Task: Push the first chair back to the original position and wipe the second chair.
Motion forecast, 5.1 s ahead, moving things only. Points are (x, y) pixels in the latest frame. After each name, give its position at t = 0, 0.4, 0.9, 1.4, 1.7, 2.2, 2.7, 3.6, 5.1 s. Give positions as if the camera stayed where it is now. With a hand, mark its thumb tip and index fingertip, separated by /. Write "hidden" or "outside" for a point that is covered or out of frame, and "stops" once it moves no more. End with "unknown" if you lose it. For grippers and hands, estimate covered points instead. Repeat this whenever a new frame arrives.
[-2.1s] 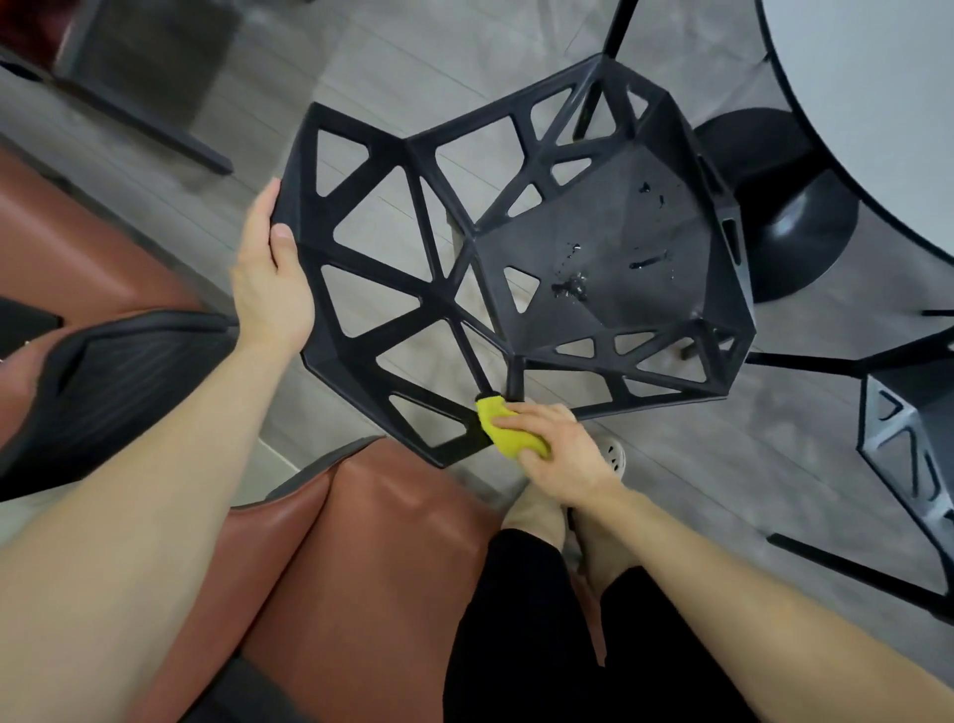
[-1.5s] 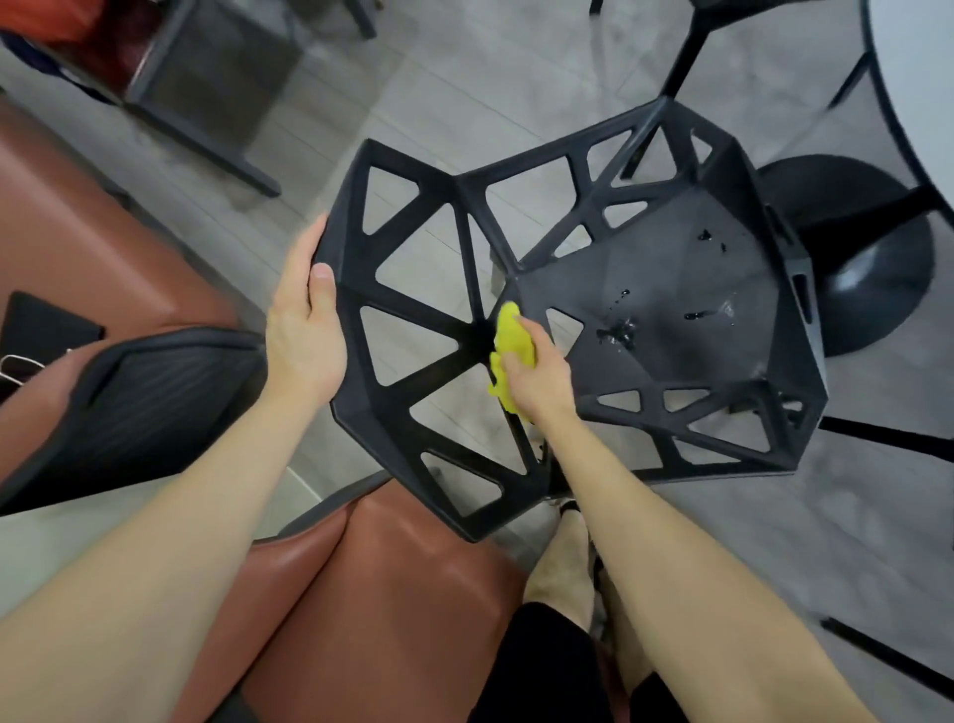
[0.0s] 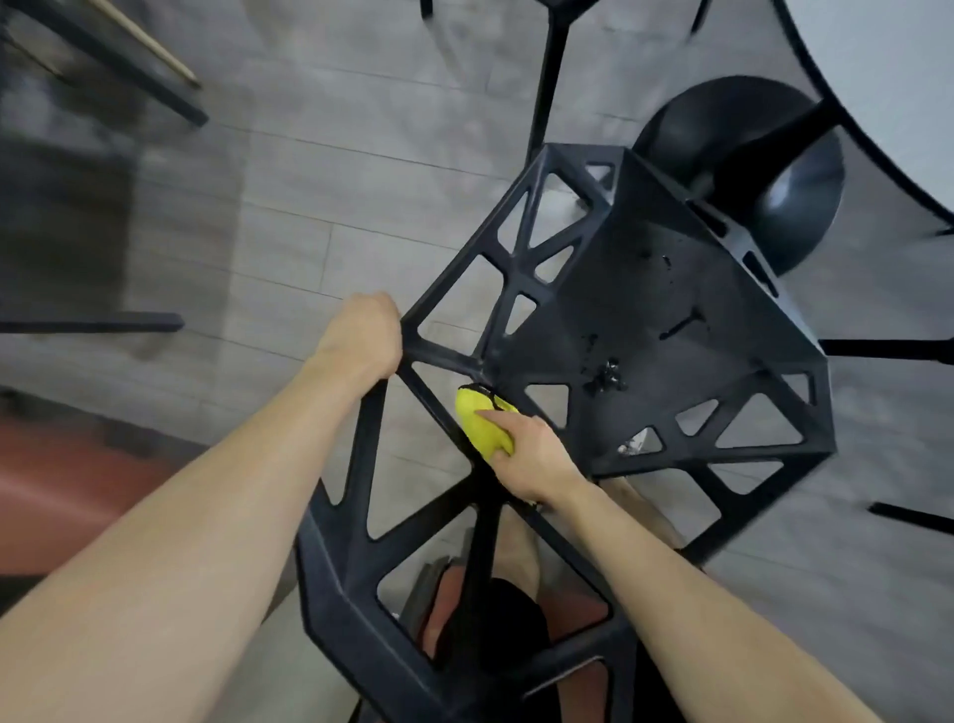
yellow cleaning cloth: (483, 420) (491, 410) (488, 405) (513, 467) (518, 469) (495, 472) (457, 362) (418, 372) (506, 229)
left hand: (388, 342)/(386, 340) (389, 331)/(391, 345) (389, 330)/(390, 345) (389, 329)/(392, 340) (388, 328)/(388, 341) (389, 332)/(390, 351) (382, 336)/(404, 348) (383, 340)/(403, 349) (382, 334)/(410, 337)
right hand: (504, 452)/(481, 411) (509, 435)/(490, 400) (490, 407)/(478, 392) (525, 494)/(502, 467) (534, 507)/(507, 466) (514, 490)/(483, 456) (461, 386)/(449, 352) (440, 391)/(408, 359) (486, 229)/(522, 206)

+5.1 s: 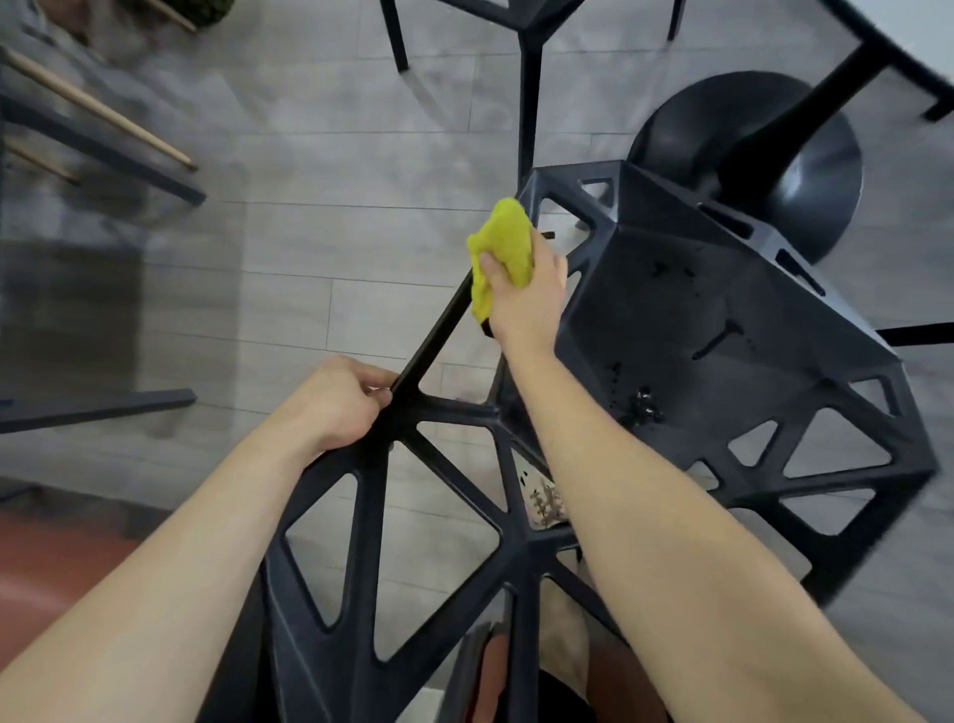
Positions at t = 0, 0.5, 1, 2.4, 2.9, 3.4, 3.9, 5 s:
yellow cleaning cloth: (502, 256) (505, 297) (578, 194) (608, 166) (594, 187) (628, 155) (608, 238) (534, 310)
black geometric cut-out chair: (581, 447) (590, 436) (582, 417) (595, 391) (592, 396) (596, 403) (597, 411) (596, 425)
left hand: (380, 389)/(411, 387) (429, 318)/(458, 267) (432, 321)/(467, 272) (469, 258)/(487, 242) stops
right hand: (480, 259)/(517, 230) (501, 303)/(511, 274) (562, 208)/(588, 168) (626, 204)/(610, 160) (613, 230)/(590, 173) (648, 225)/(621, 159) (615, 306)/(603, 233) (559, 343)/(532, 297)

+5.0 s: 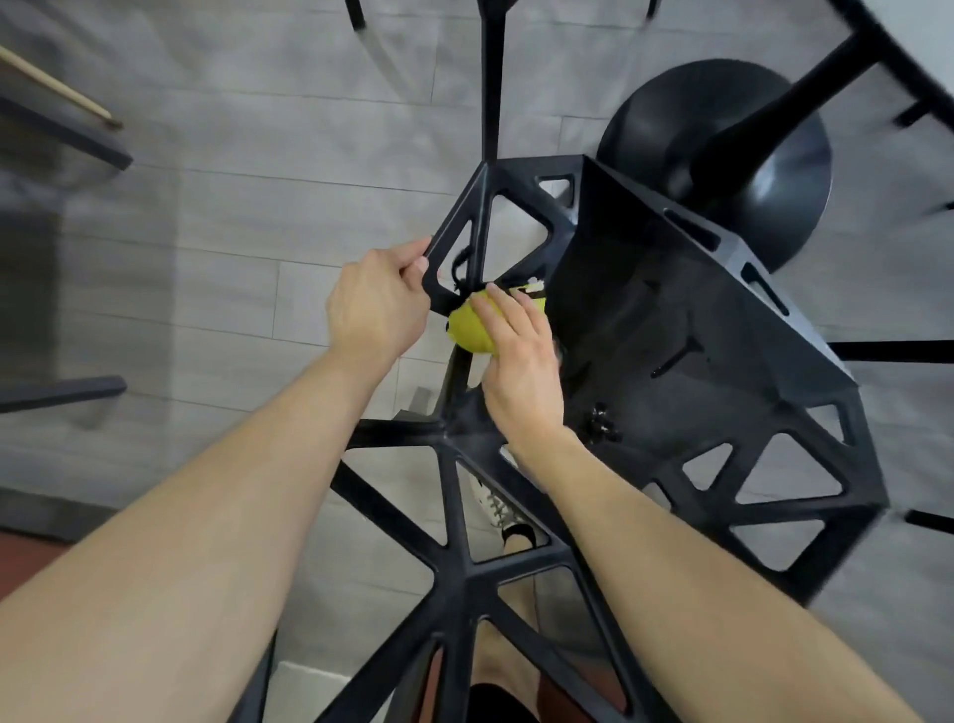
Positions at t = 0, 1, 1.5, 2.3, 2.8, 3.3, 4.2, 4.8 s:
yellow cleaning cloth: (486, 319) (457, 421) (456, 446) (462, 459) (535, 458) (717, 517) (871, 422) (707, 491)
black geometric cut-out chair: (544, 455) (537, 473) (532, 488) (534, 488) (517, 501) (539, 537) (549, 487) (393, 502)
left hand: (409, 259)/(429, 238) (413, 262)/(426, 244) (353, 360)/(376, 365) (351, 357)/(373, 361) (349, 350)/(367, 351) (696, 521)/(683, 490) (800, 520)/(760, 553) (522, 641)/(508, 639)
right hand: (511, 357)/(484, 304) (467, 457)/(444, 417) (463, 464)/(454, 437) (493, 487)/(466, 450) (573, 484)/(536, 435) (757, 471)/(716, 443) (891, 422)/(883, 390) (721, 477)/(719, 467)

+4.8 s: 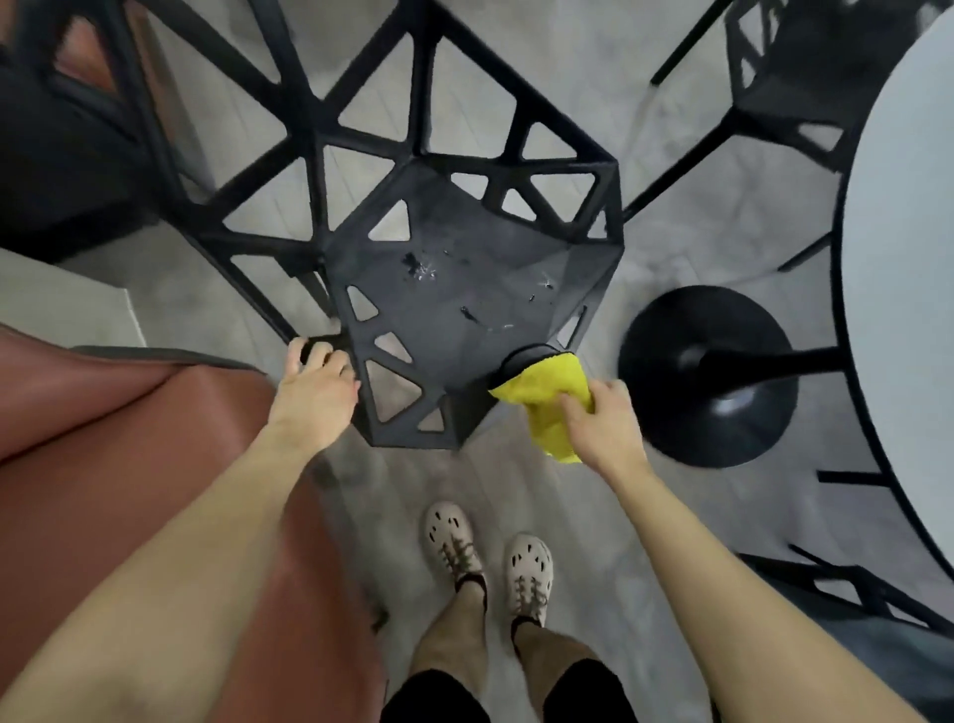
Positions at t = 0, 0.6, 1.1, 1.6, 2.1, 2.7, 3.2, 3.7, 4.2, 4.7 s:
yellow cleaning cloth: (547, 400) (501, 346) (533, 276) (497, 271) (457, 209) (437, 221) (397, 197) (352, 205) (344, 199) (348, 220)
black geometric cut-out chair: (391, 231) (384, 179) (400, 181) (379, 209) (364, 192) (372, 222) (369, 212) stops
left hand: (344, 382)/(333, 378) (486, 320)/(491, 316) (424, 312)/(414, 305) (389, 346)/(362, 325) (354, 320)/(323, 299) (339, 317)/(309, 307) (338, 315)/(312, 310) (336, 316)/(313, 310) (305, 327)/(295, 297) (303, 324)/(297, 295)
right hand: (565, 393)/(566, 400) (553, 357)/(550, 330) (524, 284)/(547, 269) (478, 279)/(497, 244) (444, 226)/(442, 176) (407, 244)/(404, 197) (378, 227)/(364, 186) (323, 237)/(316, 184) (320, 228)/(310, 182) (324, 243)/(311, 203)

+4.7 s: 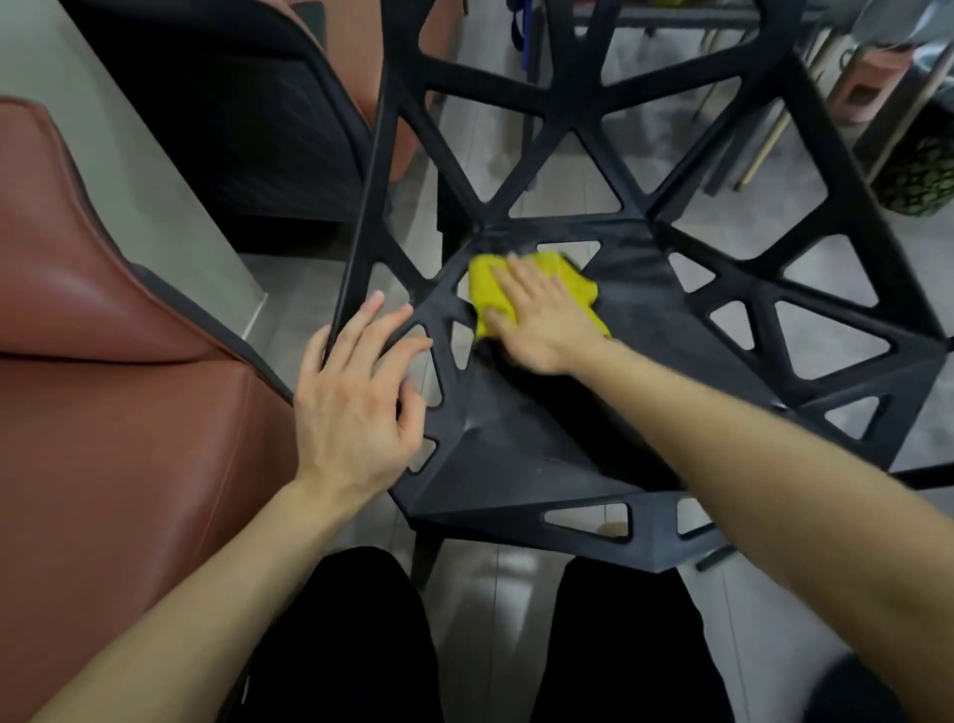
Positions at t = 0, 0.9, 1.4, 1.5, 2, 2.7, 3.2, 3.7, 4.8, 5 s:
yellow cleaning cloth: (529, 297) (632, 425) (747, 432) (635, 442) (608, 461) (740, 481) (686, 487) (668, 497) (669, 299) (659, 321)
black geometric cut-out chair: (581, 268) (578, 283) (569, 290) (571, 290) (578, 294) (587, 305) (594, 304) (602, 300) (603, 286) (601, 287)
left hand: (403, 377)/(419, 337) (389, 364)/(409, 324) (390, 363)/(410, 320) (390, 365)/(413, 322) (390, 352)/(410, 319) (404, 351)/(420, 329) (552, 430)/(547, 390) (551, 424)/(547, 389) (558, 432)/(552, 381) (555, 431)/(543, 378)
right hand: (487, 306)/(497, 261) (586, 431)/(593, 379) (694, 428)/(721, 393) (569, 430)/(594, 395) (544, 457)/(574, 410) (683, 480)/(726, 422) (627, 476)/(661, 426) (608, 504)/(647, 449) (630, 307)/(636, 266) (615, 337)/(618, 293)

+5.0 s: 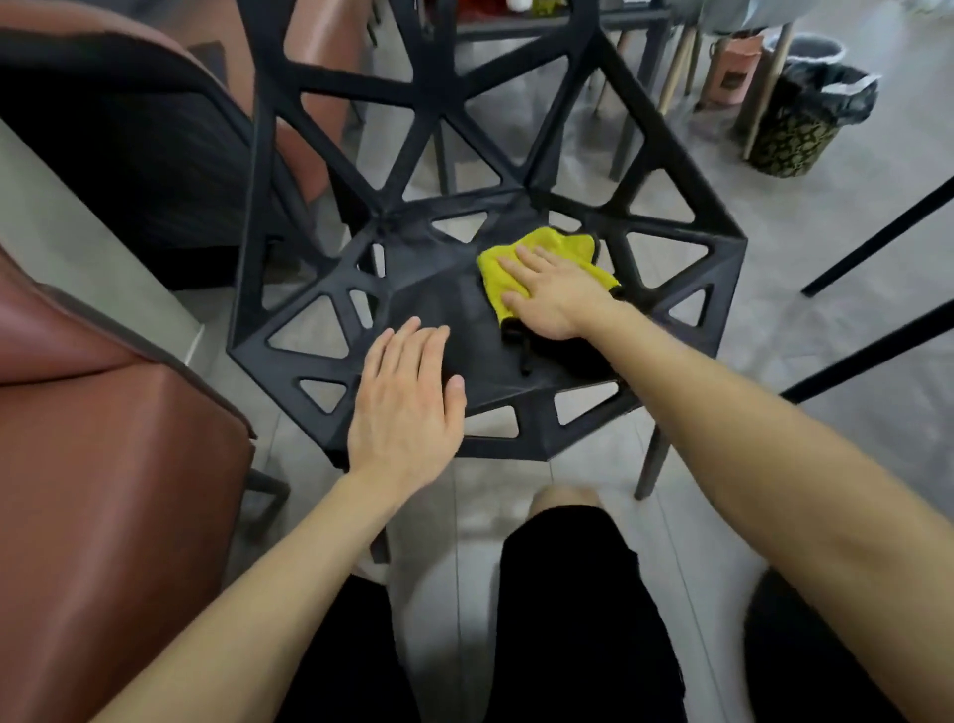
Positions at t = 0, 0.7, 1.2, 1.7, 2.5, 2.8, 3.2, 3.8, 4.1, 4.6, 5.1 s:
yellow cleaning cloth: (543, 274) (504, 258) (443, 273) (466, 350) (453, 314) (488, 296) (513, 232) (617, 328) (441, 304) (366, 268) (374, 255)
black geometric cut-out chair: (470, 241) (468, 233) (464, 226) (465, 227) (470, 227) (468, 229) (465, 230) (464, 223) (459, 218) (447, 221) (451, 222)
left hand: (451, 374)/(439, 332) (388, 348)/(379, 316) (300, 278)/(242, 219) (286, 277)/(238, 215) (301, 279)/(240, 220) (378, 284)/(348, 253) (391, 283)/(368, 271) (470, 275)/(460, 264) (340, 271)/(332, 248) (219, 307)/(234, 293) (226, 286)/(235, 253)
right hand: (505, 293)/(507, 257) (467, 274)/(470, 240) (399, 288)/(406, 250) (423, 371)/(422, 326) (414, 324)/(412, 287) (446, 307)/(454, 272) (480, 244)/(490, 209) (570, 331)/(569, 292) (385, 323)/(398, 283) (332, 293)/(332, 255) (361, 270)/(347, 243)

